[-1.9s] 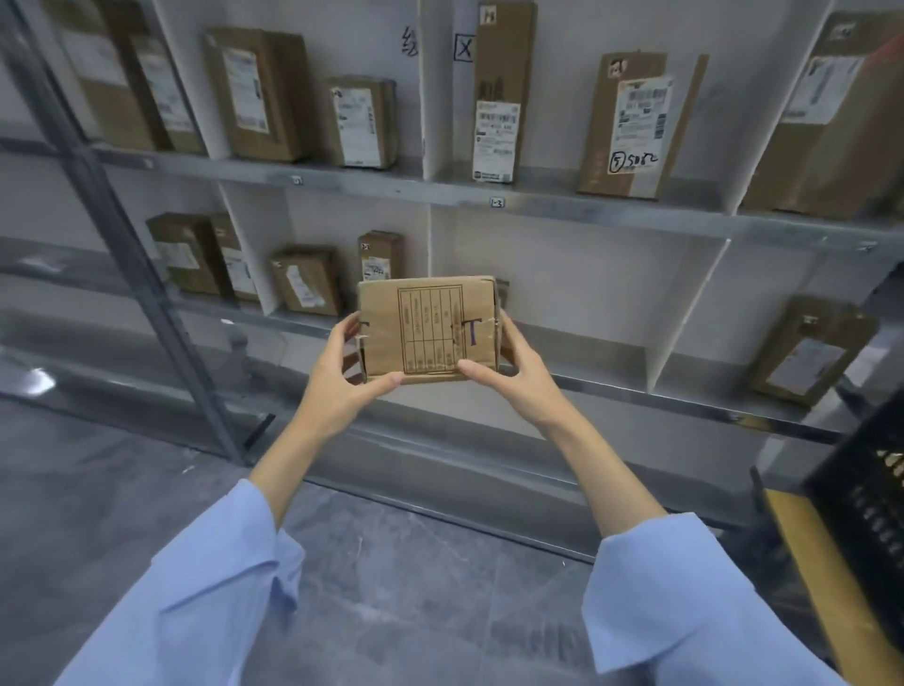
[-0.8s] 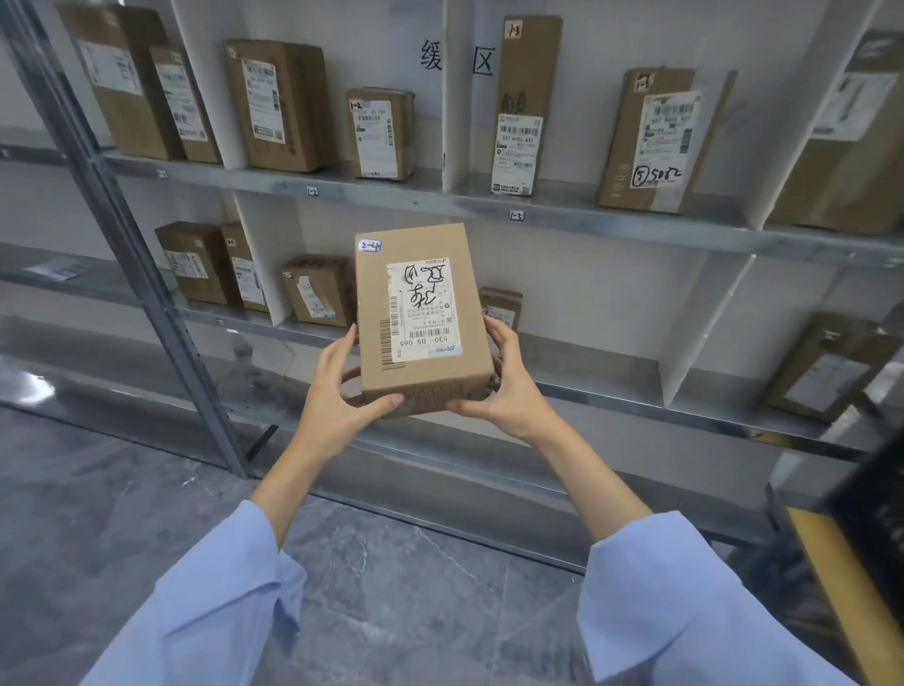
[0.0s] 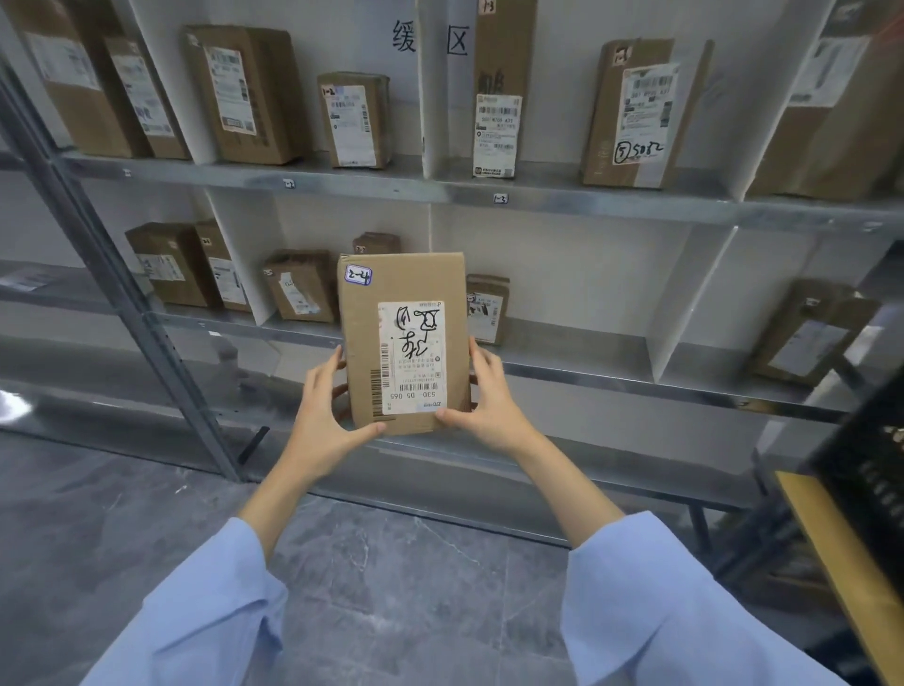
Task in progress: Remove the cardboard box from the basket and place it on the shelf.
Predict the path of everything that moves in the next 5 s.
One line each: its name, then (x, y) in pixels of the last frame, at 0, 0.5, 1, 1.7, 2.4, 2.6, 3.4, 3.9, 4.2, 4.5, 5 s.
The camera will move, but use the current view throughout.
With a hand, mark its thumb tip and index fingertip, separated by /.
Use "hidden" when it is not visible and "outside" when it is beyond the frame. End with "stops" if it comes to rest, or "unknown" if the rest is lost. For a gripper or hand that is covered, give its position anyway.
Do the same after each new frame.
cardboard box with blue 2-4 sticker and scribbled label: (405, 341) (603, 345) (744, 345) (808, 337) (729, 318) (722, 320) (710, 320) stops
left hand: (388, 425)/(343, 343) (574, 412)/(546, 338) (699, 398)/(677, 327) (740, 377)/(736, 322) (672, 363)/(653, 343) (668, 368)/(650, 346) (687, 375)/(670, 352) (869, 380)/(847, 349) outside outside outside
right hand: (433, 412)/(468, 336) (616, 404)/(664, 354) (749, 396)/(796, 348) (799, 383)/(845, 354) (729, 355)/(768, 328) (722, 356)/(756, 329) (732, 369)/(756, 353) (901, 373)/outside outside outside outside

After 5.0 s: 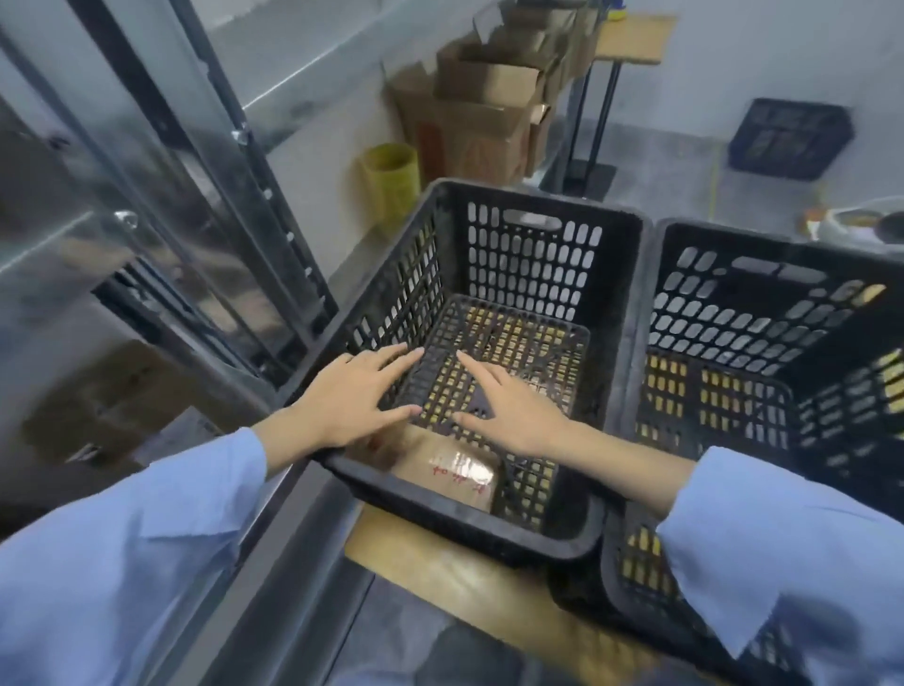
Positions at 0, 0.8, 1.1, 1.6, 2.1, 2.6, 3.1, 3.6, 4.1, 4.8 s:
cardboard box with red 2-3 sticker and red-printed tape: (431, 467) (423, 465) (428, 450) (454, 345) (467, 350) (490, 494) (505, 677) outside outside outside
left hand: (421, 404)/(420, 342) (409, 441)/(402, 403) (409, 431)/(403, 398) (422, 354)/(392, 301) (423, 388)/(341, 313) (409, 511)/(272, 416) (366, 645)/(236, 605) outside/(203, 677) outside outside
right hand: (450, 412)/(458, 347) (452, 460)/(471, 412) (461, 445)/(478, 415) (493, 364)/(519, 309) (512, 365)/(537, 301) (537, 435)/(590, 318) (581, 484)/(602, 411) (573, 508)/(584, 396) (536, 520)/(553, 433) (543, 555)/(530, 494)

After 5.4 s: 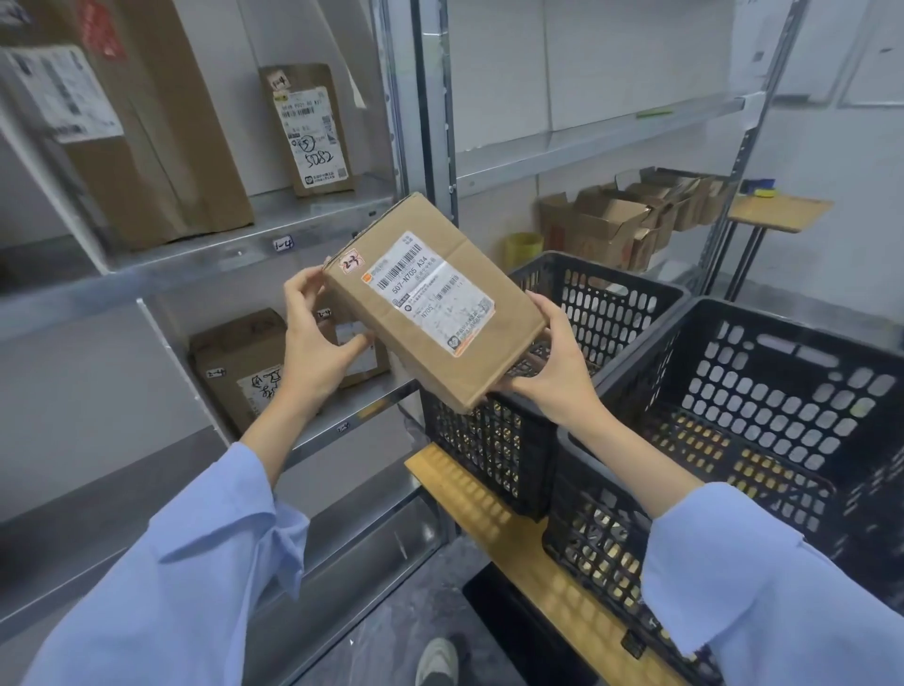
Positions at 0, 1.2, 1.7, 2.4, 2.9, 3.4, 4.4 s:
cardboard box with red 2-3 sticker and red-printed tape: (435, 301) (294, 330) (64, 478) outside outside (62, 464) (60, 467)
left hand: (379, 332)/(328, 273) (252, 407)/(212, 334) (11, 611)/outside outside outside outside (13, 552)/(3, 512)
right hand: (485, 382)/(523, 300) (343, 432)/(377, 312) (157, 524)/(188, 433) outside/(19, 526) (48, 516)/(76, 448) (104, 495)/(123, 441) (159, 495)/(180, 455)

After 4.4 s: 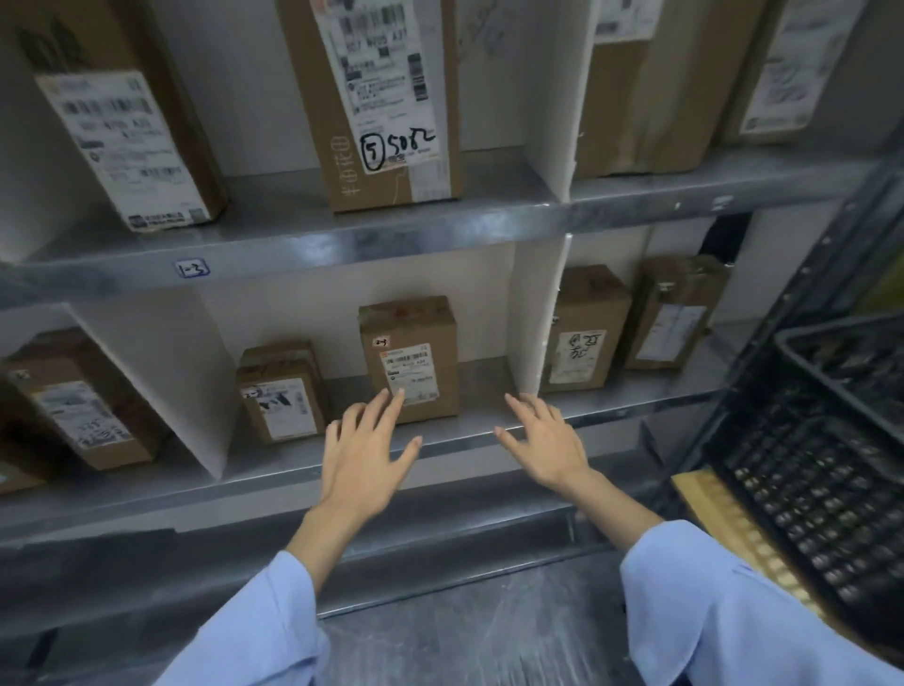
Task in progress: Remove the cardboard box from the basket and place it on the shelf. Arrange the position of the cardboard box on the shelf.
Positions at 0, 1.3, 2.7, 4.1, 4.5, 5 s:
cardboard box with blue 2-4 sticker and scribbled label: (582, 328) (596, 314) (592, 326) stops
large cardboard box with red sticker, marked 1-4: (664, 85) (664, 85) (664, 85) (668, 22) (671, 20) (676, 27)
left hand: (417, 435)/(398, 389) (613, 331)/(587, 290) (710, 248)/(688, 200) (661, 141)/(667, 37) (663, 144)/(667, 40) (667, 139)/(660, 48)
right hand: (496, 423)/(508, 390) (708, 304)/(706, 257) (804, 238)/(793, 199) (804, 105)/(835, 41) (800, 112)/(830, 53) (819, 103)/(845, 41)

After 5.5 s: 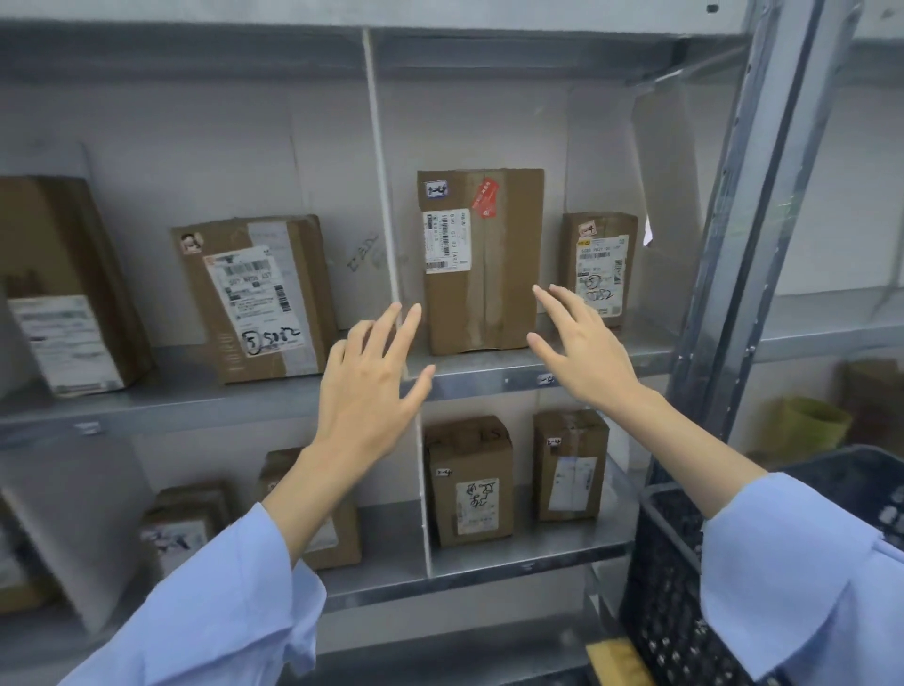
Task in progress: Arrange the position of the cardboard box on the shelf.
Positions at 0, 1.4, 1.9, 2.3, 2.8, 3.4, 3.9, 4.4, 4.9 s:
cardboard box with grey tape, marked 1-3 and 5082: (257, 298) (285, 298) (303, 291) (331, 288) stops
tall narrow cardboard box marked 1-3: (64, 286) (64, 286) (64, 286) (64, 286) (64, 286) (81, 280) (65, 280) stops
left hand: (427, 363)/(409, 309) (225, 365)/(187, 295) (238, 357)/(205, 290) (136, 346)/(100, 294) (48, 373)/outside (66, 375)/(28, 311) outside outside outside
right hand: (532, 329)/(540, 282) (307, 357)/(311, 268) (317, 343)/(325, 264) (254, 321)/(252, 266) (118, 367)/(106, 293) (118, 368)/(119, 291) (64, 389)/(72, 329) outside outside

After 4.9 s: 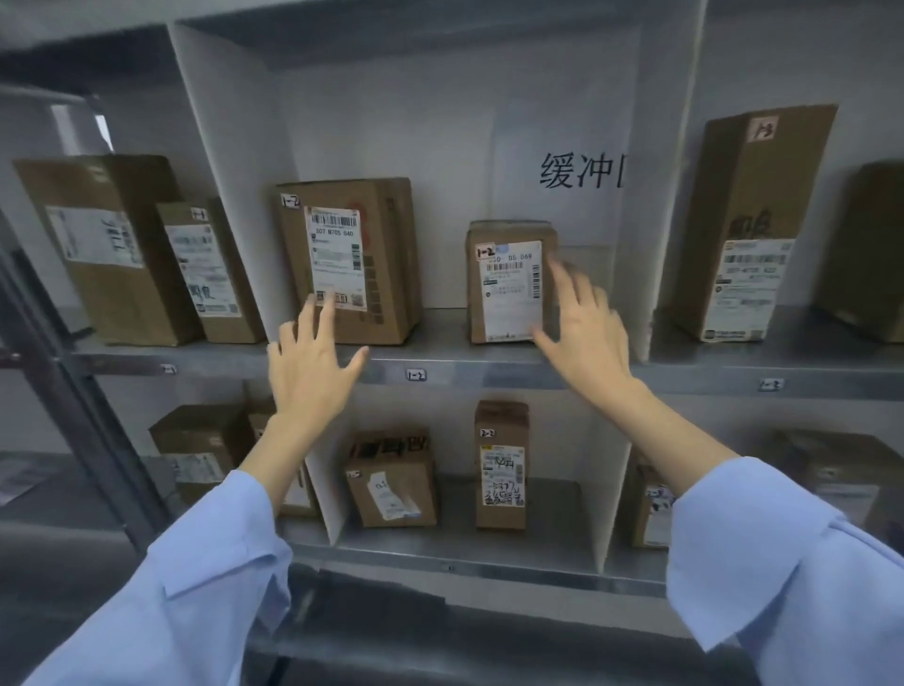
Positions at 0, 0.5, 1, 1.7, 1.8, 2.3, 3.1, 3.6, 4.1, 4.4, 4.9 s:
large printed cardboard box marked 1-2: (349, 260) (349, 260) (360, 257) (373, 271) stops
small cardboard box with white label, marked 1-2: (510, 281) (515, 281) (519, 280) (531, 277) (531, 277) (531, 277) (531, 277) (531, 277) (531, 277) hidden hidden
squat cardboard box with black print and torn label: (391, 480) (391, 480) (391, 480) (391, 480) (391, 480) (393, 473) (407, 467) stops
left hand: (363, 345)/(325, 292) (368, 337)/(311, 282) (380, 336)/(330, 282) (377, 460)/(354, 426) (378, 476)/(354, 444) (384, 487)/(357, 448) (385, 479)/(366, 445) (290, 502)/(268, 462) (178, 476)/(160, 440) (175, 464)/(156, 420) (196, 464)/(185, 427)
right hand: (534, 327)/(556, 258) (518, 333)/(549, 263) (516, 333)/(546, 263) (495, 440)/(495, 410) (497, 453)/(501, 423) (511, 468)/(526, 416) (515, 469)/(530, 416) (432, 476)/(439, 436) (241, 490)/(246, 443) (245, 459)/(263, 417) (281, 456)/(284, 408)

